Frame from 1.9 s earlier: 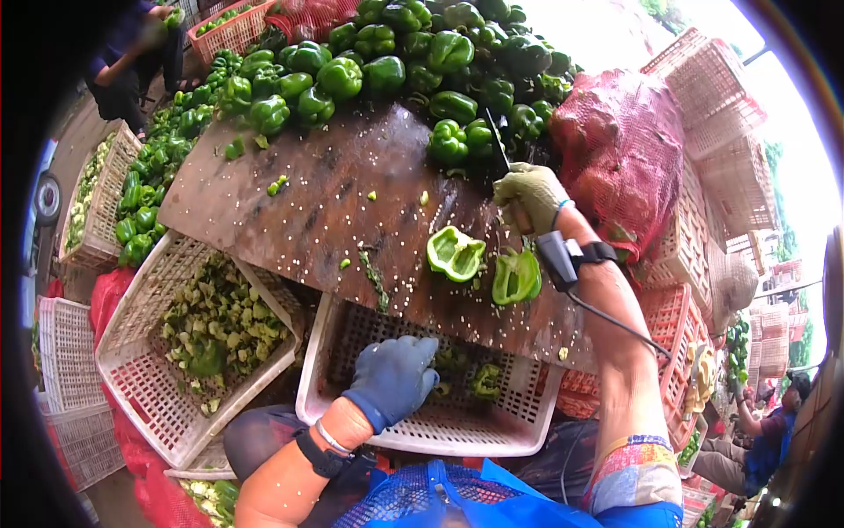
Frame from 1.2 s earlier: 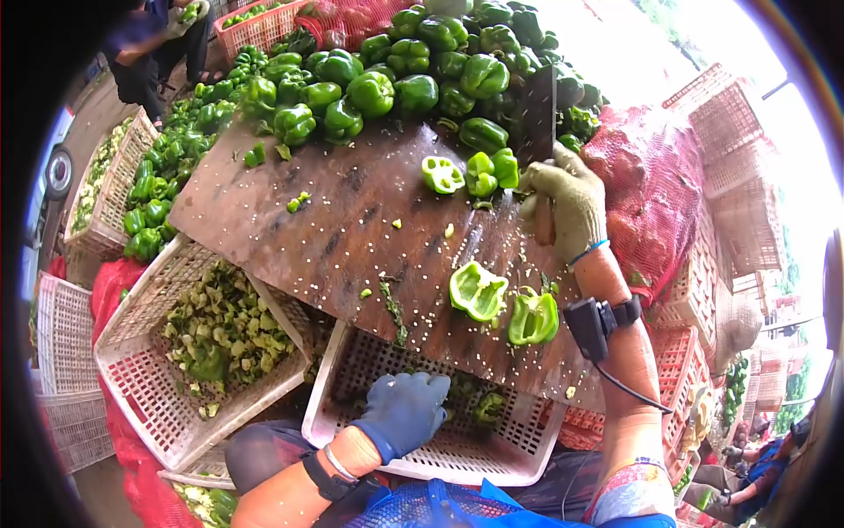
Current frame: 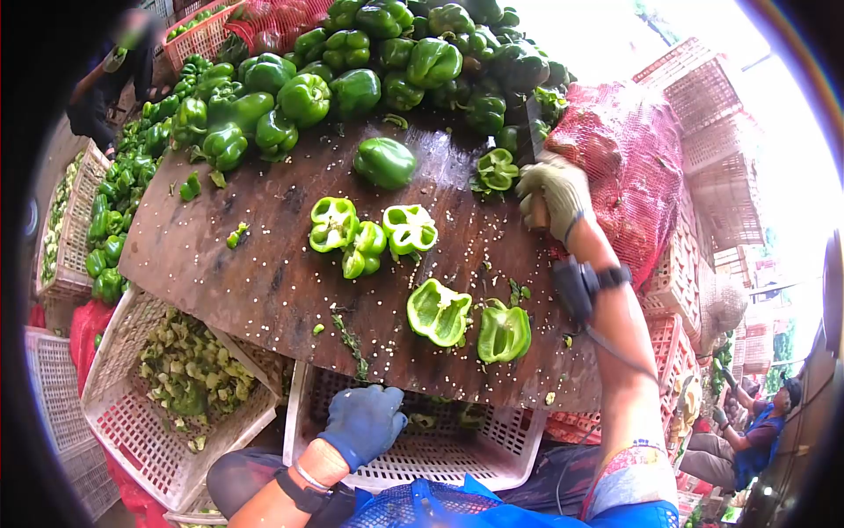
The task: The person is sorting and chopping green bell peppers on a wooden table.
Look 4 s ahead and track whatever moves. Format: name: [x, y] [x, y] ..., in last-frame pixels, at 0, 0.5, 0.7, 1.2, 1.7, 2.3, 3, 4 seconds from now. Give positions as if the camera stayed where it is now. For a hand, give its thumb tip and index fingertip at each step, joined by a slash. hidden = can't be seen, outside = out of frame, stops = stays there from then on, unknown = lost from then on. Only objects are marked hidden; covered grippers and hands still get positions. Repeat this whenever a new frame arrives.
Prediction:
cleaver knife: [534, 139] [527, 88] [510, 111] [548, 94] [490, 159] [530, 87] [560, 172] hidden
bright green pepper with stem: hidden hidden hidden hidden [430, 141] [398, 177] stops
small green pepper end: [496, 170] [496, 170] [497, 181] [495, 246] stops
hollow green pepper piece: hidden [474, 144] [474, 144] [474, 144] [461, 179] [458, 205] stops
left hand: [402, 420]/[391, 407] [400, 420]/[386, 408] [400, 419]/[384, 409] [395, 418]/[383, 410] [394, 419]/[379, 411] [396, 418]/[384, 413] [401, 433]/[390, 419] [404, 444]/[399, 423]
right hand: [528, 170]/[527, 170] [531, 139]/[527, 116] [520, 150]/[517, 149] [560, 146]/[554, 120] [529, 198]/[515, 180] [513, 103]/[512, 108] [574, 231]/[560, 202] [539, 214]/[544, 221]

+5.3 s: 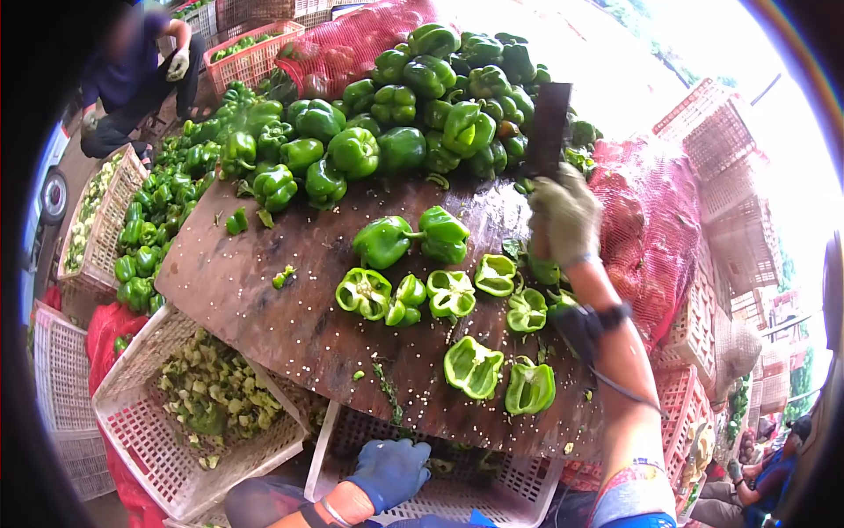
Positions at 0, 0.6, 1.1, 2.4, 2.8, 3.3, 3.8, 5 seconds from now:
cleaver knife: [547, 139] [523, 226] hidden hidden hidden [603, 402] stops
large green pepper half: hidden hidden [546, 293] [541, 290] [511, 376] [480, 481] [463, 477] outside
round green bell pepper: hidden [481, 159] [497, 286] stops
left hand: [427, 473]/[419, 459] [427, 468]/[419, 457] [425, 466]/[414, 459] [440, 475]/[442, 445] [455, 481]/[440, 413] [465, 518]/[465, 479] [459, 495]/[443, 482] outside
right hand: [534, 189]/[528, 177] [551, 249]/[553, 248] [491, 138]/[490, 145] [552, 330]/[568, 304] [523, 442]/[529, 436] [479, 518]/[476, 486] [465, 517]/[472, 486] outside

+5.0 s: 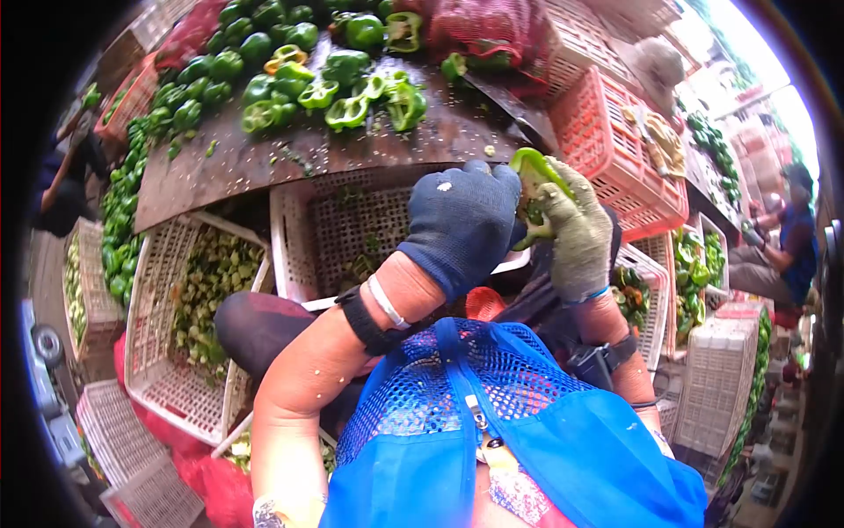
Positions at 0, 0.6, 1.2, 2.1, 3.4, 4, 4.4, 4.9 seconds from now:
large green pepper half: [534, 195] [366, 232] [400, 234] hidden hidden hidden hidden hidden
large green pepper half with seed core: [404, 32] [404, 32] [404, 32] [404, 32] [410, 169] [403, 240] [386, 232] hidden
left hand: [516, 216]/[501, 187] [284, 211]/[282, 209] [368, 234]/[366, 193] [333, 161]/[337, 145] [379, 174]/[332, 124] [384, 232]/[370, 207] [280, 169]/[263, 156] [212, 183]/[189, 164]
right hand: [551, 188]/[549, 163] [366, 233]/[349, 205] [403, 278]/[409, 194] [523, 85]/[523, 61] [389, 124]/[366, 95] [402, 226]/[380, 197] [395, 212]/[373, 179] [630, 192]/[631, 171]

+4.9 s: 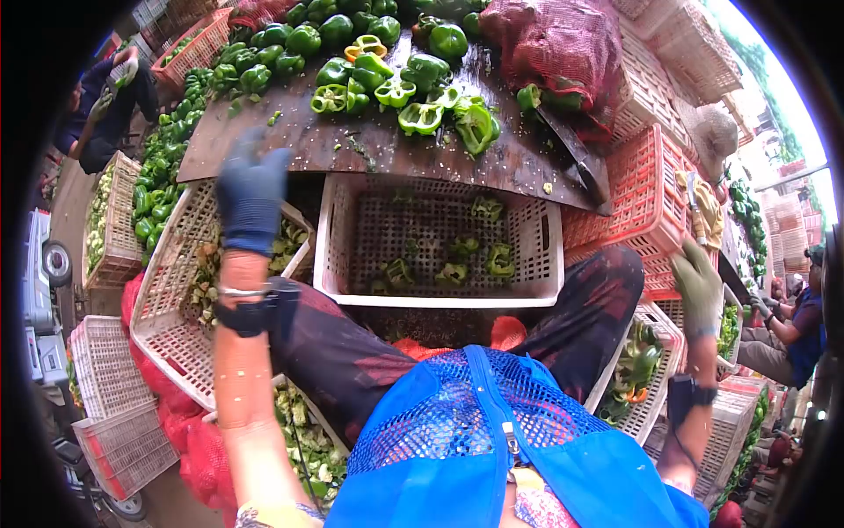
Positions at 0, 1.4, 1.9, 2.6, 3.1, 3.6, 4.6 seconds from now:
long green pepper half: [477, 128] [460, 243] hidden hidden hidden hidden hidden
small green pepper top: [529, 96] [529, 96] [529, 96] [529, 96] [475, 94] [477, 199] hidden
left hand: [277, 154]/[257, 129] [231, 175]/[216, 151] [395, 162]/[393, 145] [405, 166]/[404, 157] [410, 123]/[408, 125] [467, 206]/[446, 157] [260, 181]/[243, 153]
right hand: [670, 258]/[675, 238] [465, 210]/[466, 173] [514, 96]/[514, 96] [495, 114]/[493, 103] [482, 106]/[479, 91] [483, 208]/[480, 169] [449, 141]/[453, 115]

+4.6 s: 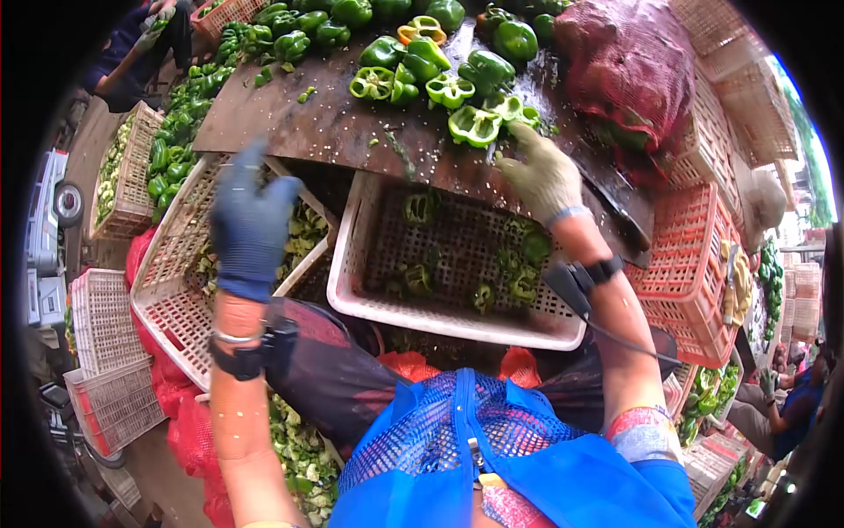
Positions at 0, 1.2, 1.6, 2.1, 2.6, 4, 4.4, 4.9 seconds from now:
wide green pepper half: [475, 125] [520, 164] hidden hidden hidden hidden hidden hidden
bumpy green pepper piece: [404, 86] [404, 86] [404, 86] [404, 86] [404, 86] [404, 86] [404, 86] [424, 102]
green pepper end with white ribs: [450, 90] [450, 90] [450, 90] [438, 110] [460, 176] [431, 173] hidden hidden
small green pepper end: [524, 119] [524, 119] [481, 189] hidden hidden hidden hidden hidden
left hand: [278, 181]/[260, 145] [416, 145]/[410, 128] [395, 136]/[389, 120] [393, 129]/[375, 111] [441, 186]/[444, 169] [404, 175]/[402, 174] [255, 181]/[254, 161] [357, 153]/[349, 148]
right hand: [504, 164]/[513, 134] [525, 138]/[525, 132] [474, 198]/[472, 168] [450, 128]/[440, 105] [454, 181]/[450, 173] [421, 198]/[418, 191] [417, 124]/[420, 98] [419, 99]/[413, 88]

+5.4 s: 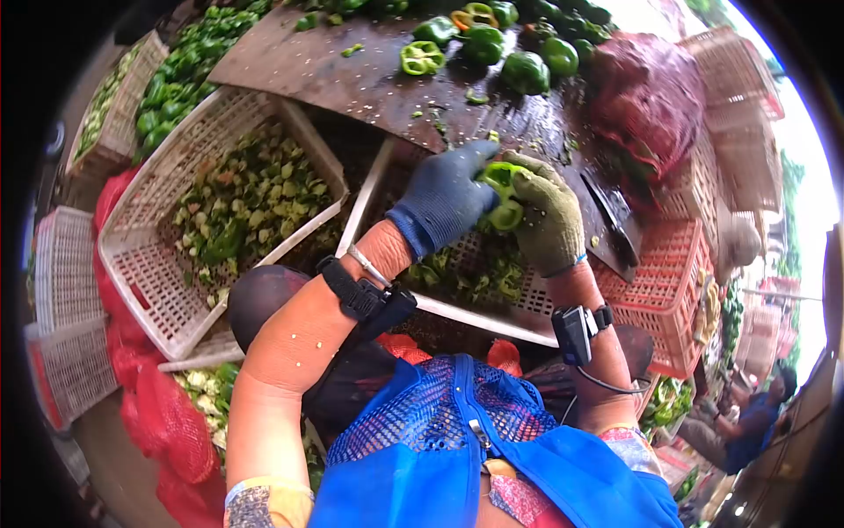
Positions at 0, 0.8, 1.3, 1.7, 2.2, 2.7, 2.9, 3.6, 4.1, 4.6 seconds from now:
lobed green pepper end: [422, 58] [411, 56] [474, 136] [503, 174] [505, 180] [504, 198] [496, 243] hidden hidden hidden
left hand: [486, 181]/[495, 151] [430, 120]/[423, 104] [467, 136]/[469, 121] [483, 174]/[468, 159] [501, 183]/[506, 155] [493, 168]/[487, 162] [476, 144]/[478, 139] [470, 187]/[473, 153] [475, 203]/[470, 180] [474, 217]/[470, 200]
right hand: [521, 172]/[502, 154] [408, 68]/[423, 49] [487, 143]/[470, 114] [495, 197]/[499, 181] [498, 204]/[501, 187] [490, 209]/[493, 205] [499, 242]/[501, 219] [501, 161]/[500, 164] [463, 21]/[468, 20] [475, 37]/[472, 32]

